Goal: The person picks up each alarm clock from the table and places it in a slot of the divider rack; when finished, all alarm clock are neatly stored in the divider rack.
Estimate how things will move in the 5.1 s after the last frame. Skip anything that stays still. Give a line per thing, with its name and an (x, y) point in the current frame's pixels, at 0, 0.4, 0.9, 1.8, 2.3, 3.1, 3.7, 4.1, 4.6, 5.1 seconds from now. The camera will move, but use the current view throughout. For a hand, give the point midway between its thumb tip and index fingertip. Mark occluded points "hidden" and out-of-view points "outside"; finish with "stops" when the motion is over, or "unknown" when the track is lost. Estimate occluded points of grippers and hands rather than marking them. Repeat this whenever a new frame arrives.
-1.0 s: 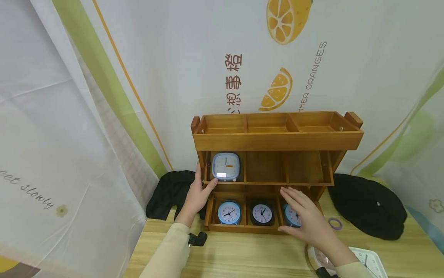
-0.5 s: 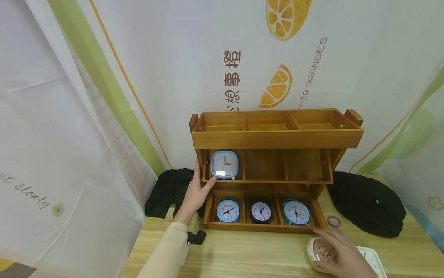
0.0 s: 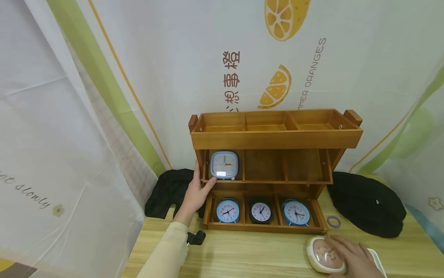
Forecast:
cream alarm clock with brown face: (327, 255) (325, 255) (326, 253) (303, 206) (283, 184) (267, 165) stops
right hand: (326, 258) (323, 257) (323, 254) (300, 212) (281, 190) (264, 166) (262, 168) (262, 170) (273, 179) (290, 190)

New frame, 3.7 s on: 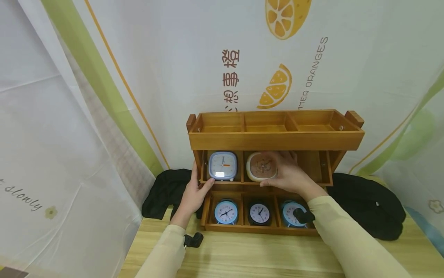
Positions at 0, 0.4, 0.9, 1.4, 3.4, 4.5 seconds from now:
right hand: (261, 169) (261, 172) (272, 180) (289, 192) unknown

